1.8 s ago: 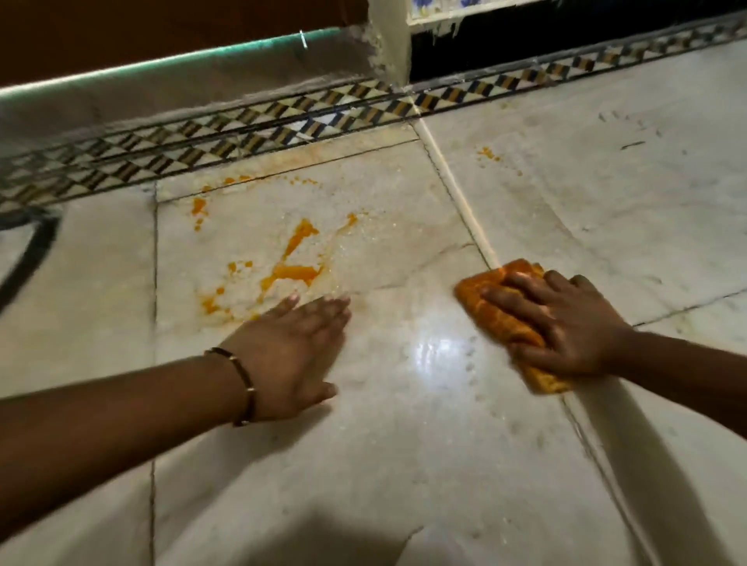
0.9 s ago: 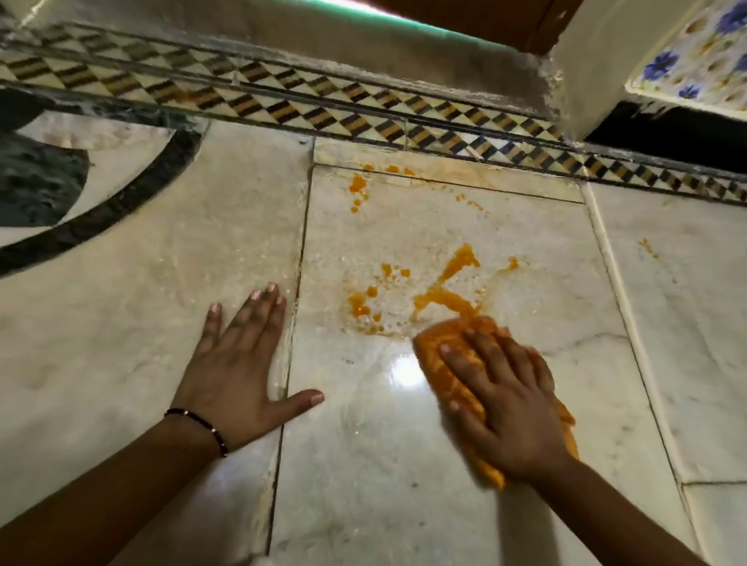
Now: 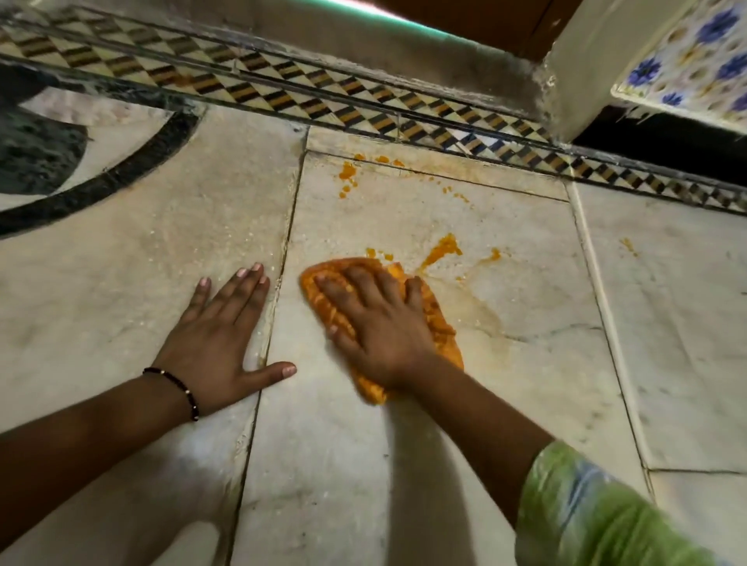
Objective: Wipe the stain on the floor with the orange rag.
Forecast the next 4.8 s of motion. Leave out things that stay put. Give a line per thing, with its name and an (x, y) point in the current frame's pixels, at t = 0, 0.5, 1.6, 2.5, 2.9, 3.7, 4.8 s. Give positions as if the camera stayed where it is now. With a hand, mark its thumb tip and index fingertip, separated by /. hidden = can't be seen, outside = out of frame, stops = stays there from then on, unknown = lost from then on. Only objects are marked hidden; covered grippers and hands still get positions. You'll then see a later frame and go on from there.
orange rag: (381, 327) (417, 397) (446, 444) (464, 347) (391, 374) (416, 308) (439, 342)
left hand: (298, 359)/(265, 279) (298, 358)/(265, 282) (295, 360)/(265, 276) (288, 359)/(264, 277) (289, 358)/(263, 280) (249, 324)/(221, 253) (252, 324)/(220, 255)
right hand: (331, 319)/(327, 266) (354, 388)/(355, 331) (383, 429)/(398, 371) (420, 331)/(429, 286) (338, 364)/(335, 314) (371, 294)/(374, 252) (392, 326)/(403, 281)

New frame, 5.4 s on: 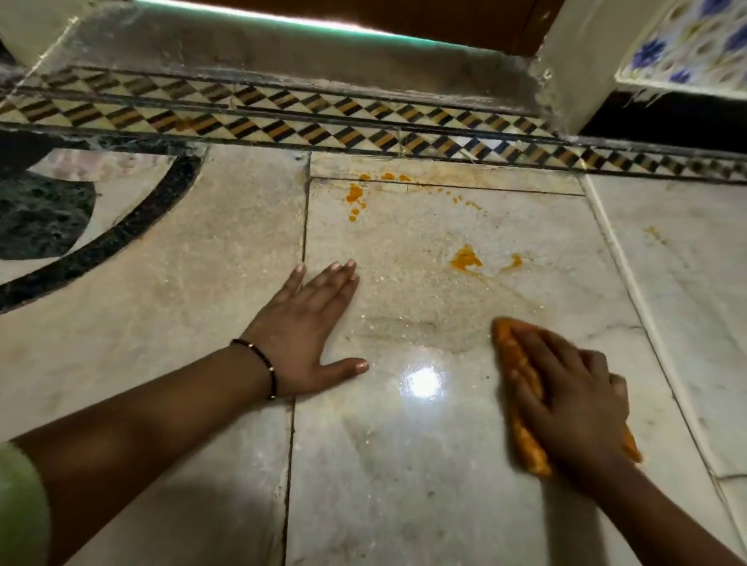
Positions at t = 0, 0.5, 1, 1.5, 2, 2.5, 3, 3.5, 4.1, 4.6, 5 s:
orange rag: (560, 397) (551, 363) (519, 357) (474, 364) (453, 318) (451, 309) (384, 272) (368, 250) (378, 229) (453, 203) (456, 247)
left hand: (367, 358)/(355, 268) (374, 352)/(354, 277) (371, 351)/(352, 275) (373, 350)/(354, 274) (373, 350)/(354, 273) (371, 345)/(346, 266) (326, 310)/(292, 243) (328, 315)/(293, 249) stops
right hand: (515, 372)/(520, 328) (507, 343)/(515, 297) (478, 356)/(471, 304) (428, 358)/(426, 305) (406, 307)/(409, 260) (399, 302)/(409, 251) (335, 265)/(332, 219) (316, 242)/(315, 198) (326, 215)/(334, 174) (407, 173)/(429, 150) (413, 231)/(422, 194)

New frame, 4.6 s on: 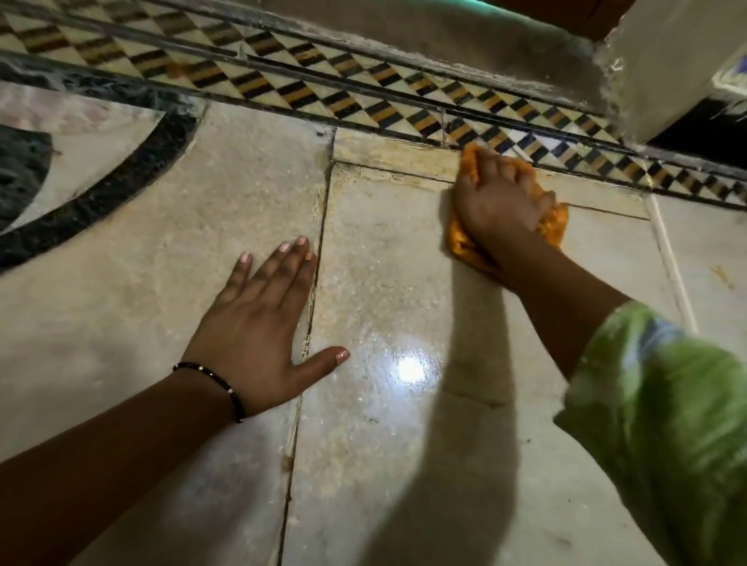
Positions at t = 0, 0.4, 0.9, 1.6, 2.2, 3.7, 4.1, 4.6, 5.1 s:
orange rag: (504, 212) (507, 272) (530, 315) (716, 364) (721, 317) (746, 328) (681, 264) (731, 287) outside
left hand: (345, 344)/(307, 253) (342, 346)/(307, 255) (348, 344)/(311, 250) (561, 381)/(525, 275) (623, 330)/(588, 251) (622, 327)/(585, 247) (625, 328)/(585, 247) (609, 331)/(576, 254) (627, 330)/(588, 250)
right hand: (456, 168)/(483, 143) (458, 245)/(472, 198) (490, 324)/(463, 270) (667, 329)/(662, 283) (683, 277)/(695, 248) (708, 292)/(707, 257) (648, 230)/(660, 198) (702, 240)/(733, 225) (719, 308)/outside

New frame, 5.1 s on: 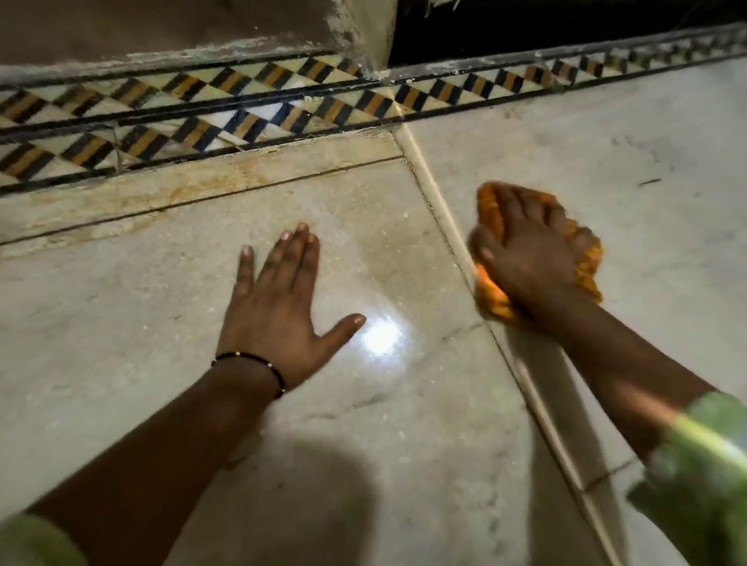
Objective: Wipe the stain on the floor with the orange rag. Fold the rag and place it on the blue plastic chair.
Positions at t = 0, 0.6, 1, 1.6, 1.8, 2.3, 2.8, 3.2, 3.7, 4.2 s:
orange rag: (537, 251) (536, 346) (551, 369) (613, 477) (511, 449) hidden hidden hidden hidden hidden
left hand: (362, 308)/(311, 228) (363, 497)/(290, 401) (322, 520)/(247, 431) (291, 521)/(230, 422) outside/(188, 469) unknown
right hand: (481, 227)/(508, 184) (471, 327)/(482, 267) (492, 364)/(481, 291) (552, 444)/(534, 376) (535, 361)/(496, 306) unknown

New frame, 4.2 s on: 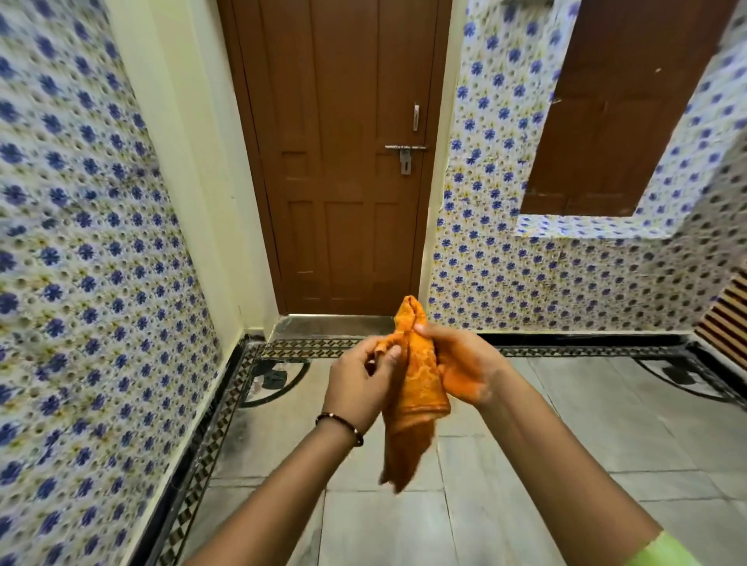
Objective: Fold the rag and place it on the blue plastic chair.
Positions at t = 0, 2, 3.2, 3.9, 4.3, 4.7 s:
orange rag: (412, 391) (400, 320) (367, 340) (365, 328) (365, 334) (419, 378)
left hand: (399, 346)/(402, 341) (342, 244)/(381, 255) (321, 292)/(342, 310) (321, 304)/(310, 259) (313, 289)/(315, 275) (383, 332)/(371, 320)
right hand: (411, 333)/(397, 336) (445, 228)/(429, 251) (388, 286)/(382, 288) (403, 320)/(407, 285) (409, 303)/(417, 302) (471, 334)/(480, 341)

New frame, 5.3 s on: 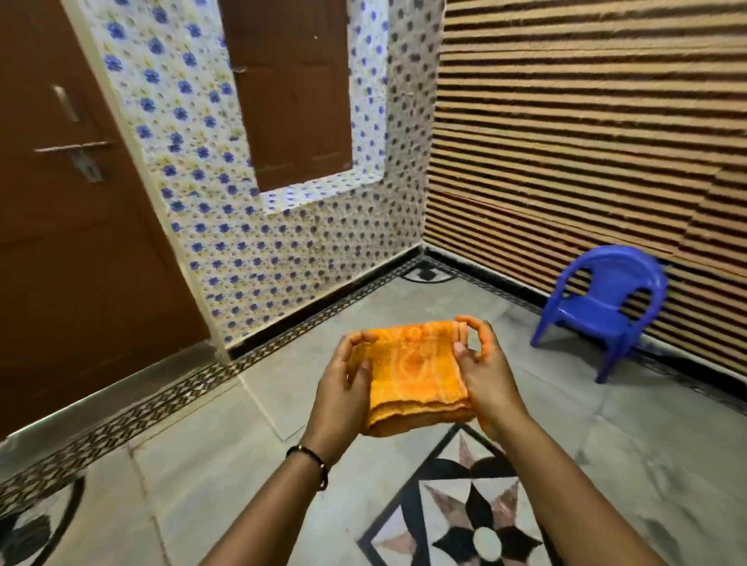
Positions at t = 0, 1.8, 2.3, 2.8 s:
orange rag: (413, 377) (623, 237) (600, 293) (587, 316)
left hand: (367, 354)/(377, 335) (605, 238)/(613, 221) unknown
right hand: (454, 336)/(451, 317) (636, 250)/(638, 234) (606, 295)/(611, 293) (600, 322)/(598, 318)

